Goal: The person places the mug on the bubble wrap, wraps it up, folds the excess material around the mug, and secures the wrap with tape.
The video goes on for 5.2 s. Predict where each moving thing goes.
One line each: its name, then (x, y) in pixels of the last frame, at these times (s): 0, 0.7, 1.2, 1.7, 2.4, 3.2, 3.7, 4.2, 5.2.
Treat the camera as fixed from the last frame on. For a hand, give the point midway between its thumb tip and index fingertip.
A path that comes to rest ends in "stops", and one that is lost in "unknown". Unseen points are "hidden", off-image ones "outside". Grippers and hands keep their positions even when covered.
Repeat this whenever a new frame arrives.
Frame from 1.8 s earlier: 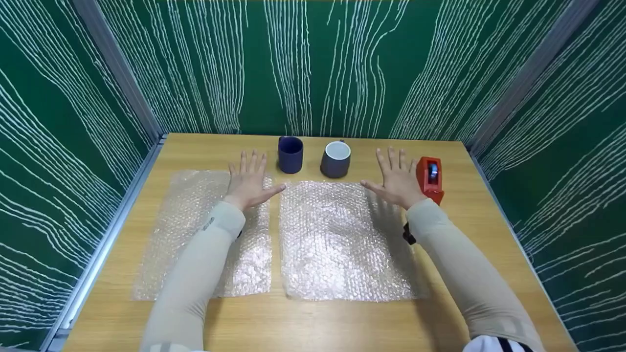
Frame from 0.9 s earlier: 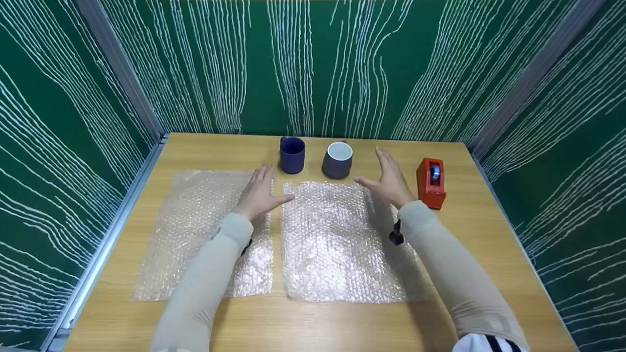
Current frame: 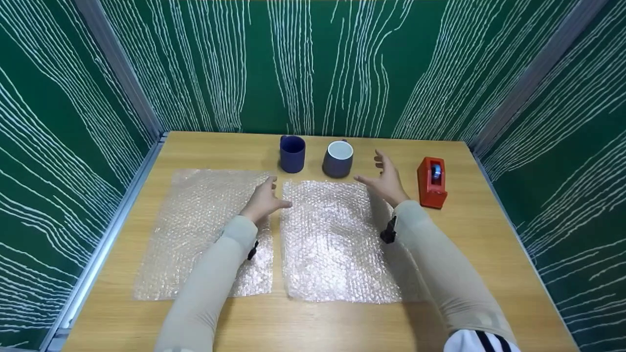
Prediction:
gray mug with white interior: (337, 159) (337, 159) (337, 159) (337, 159) (337, 159) (337, 159) (340, 158) (346, 159) (350, 174)
left hand: (296, 188) (296, 198) (293, 199) (299, 197) (302, 206) stops
right hand: (379, 161) (369, 161) (365, 157) (362, 157) (355, 156) (353, 153) (355, 152) (360, 154) (365, 171)

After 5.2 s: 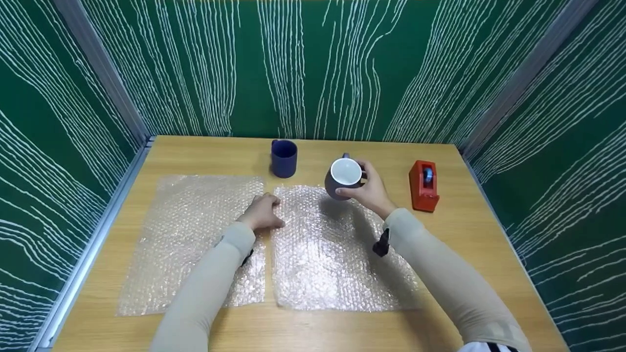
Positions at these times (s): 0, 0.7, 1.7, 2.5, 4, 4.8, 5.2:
gray mug with white interior: (343, 179) (342, 197) (340, 223) (339, 226) (332, 224) stops
left hand: (294, 212) (294, 212) (294, 212) (296, 207) (302, 183) (322, 185) (336, 194)
right hand: (358, 175) (356, 194) (354, 219) (353, 222) (346, 218) (356, 194) (359, 192)

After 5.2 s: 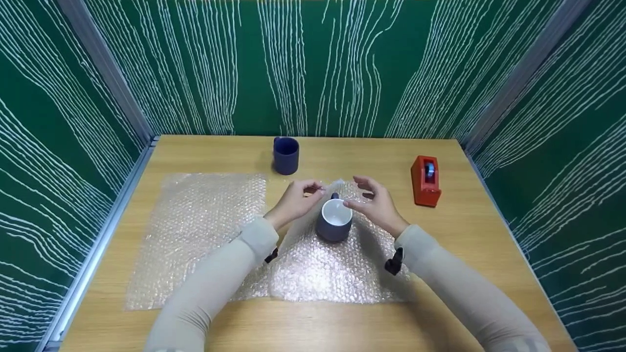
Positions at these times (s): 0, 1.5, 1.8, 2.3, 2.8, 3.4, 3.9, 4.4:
left hand: (337, 189) (352, 223) (348, 207) (344, 199) (347, 202) (346, 204) (340, 202) (334, 199)
right hand: (361, 187) (364, 204) (364, 205) (363, 205) (363, 205) (371, 202) (375, 210) (375, 226)

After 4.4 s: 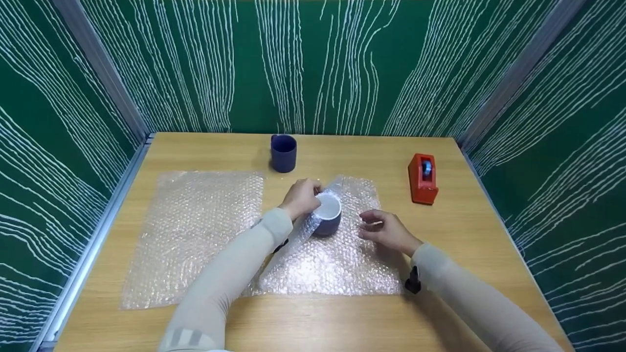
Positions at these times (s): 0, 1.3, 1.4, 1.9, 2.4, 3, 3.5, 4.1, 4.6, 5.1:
clear bubble wrap sheet: (332, 244) (324, 242) (324, 242) (321, 241) (317, 240) (308, 239) (304, 236) (301, 235) stops
left hand: (332, 197) (324, 195) (324, 195) (325, 194) (327, 193) (324, 193) (323, 188) (320, 182) (317, 180) (315, 185)
right hand: (373, 224) (388, 261) (388, 261) (383, 250) (378, 233) (368, 215) (360, 199) (349, 187) (341, 182) (336, 181)

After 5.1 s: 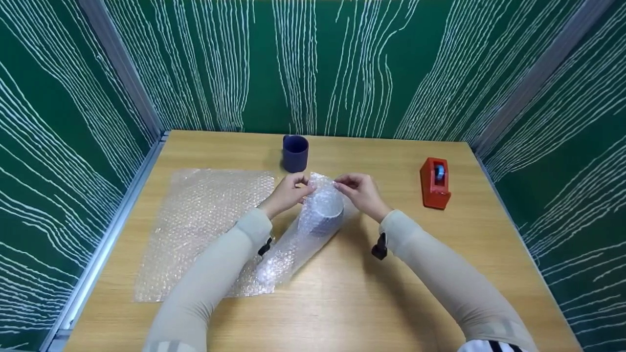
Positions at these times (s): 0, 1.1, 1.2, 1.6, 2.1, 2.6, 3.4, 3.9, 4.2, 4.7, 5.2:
left hand: (326, 186) (321, 186) (322, 184) (330, 186) (336, 195) (335, 196) (337, 196) (340, 196) (341, 197) (340, 195) (345, 194)
right hand: (347, 183) (336, 215) (336, 216) (337, 217) (339, 219) (341, 213) (359, 198) (358, 196) (358, 195) (352, 196) (352, 197)

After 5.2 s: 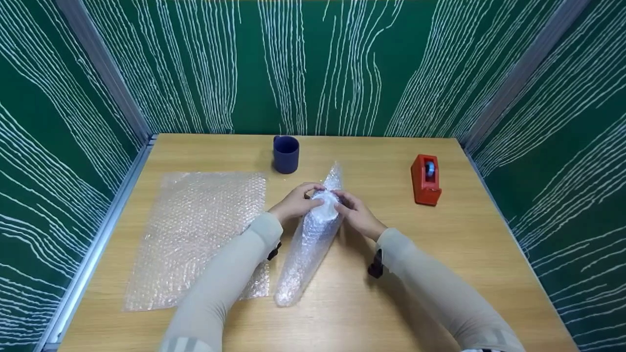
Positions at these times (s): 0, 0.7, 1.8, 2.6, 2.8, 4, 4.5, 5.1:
right hand: (345, 197) (358, 185) (357, 185) (354, 181) (349, 184) (343, 199) (345, 197) (347, 194)

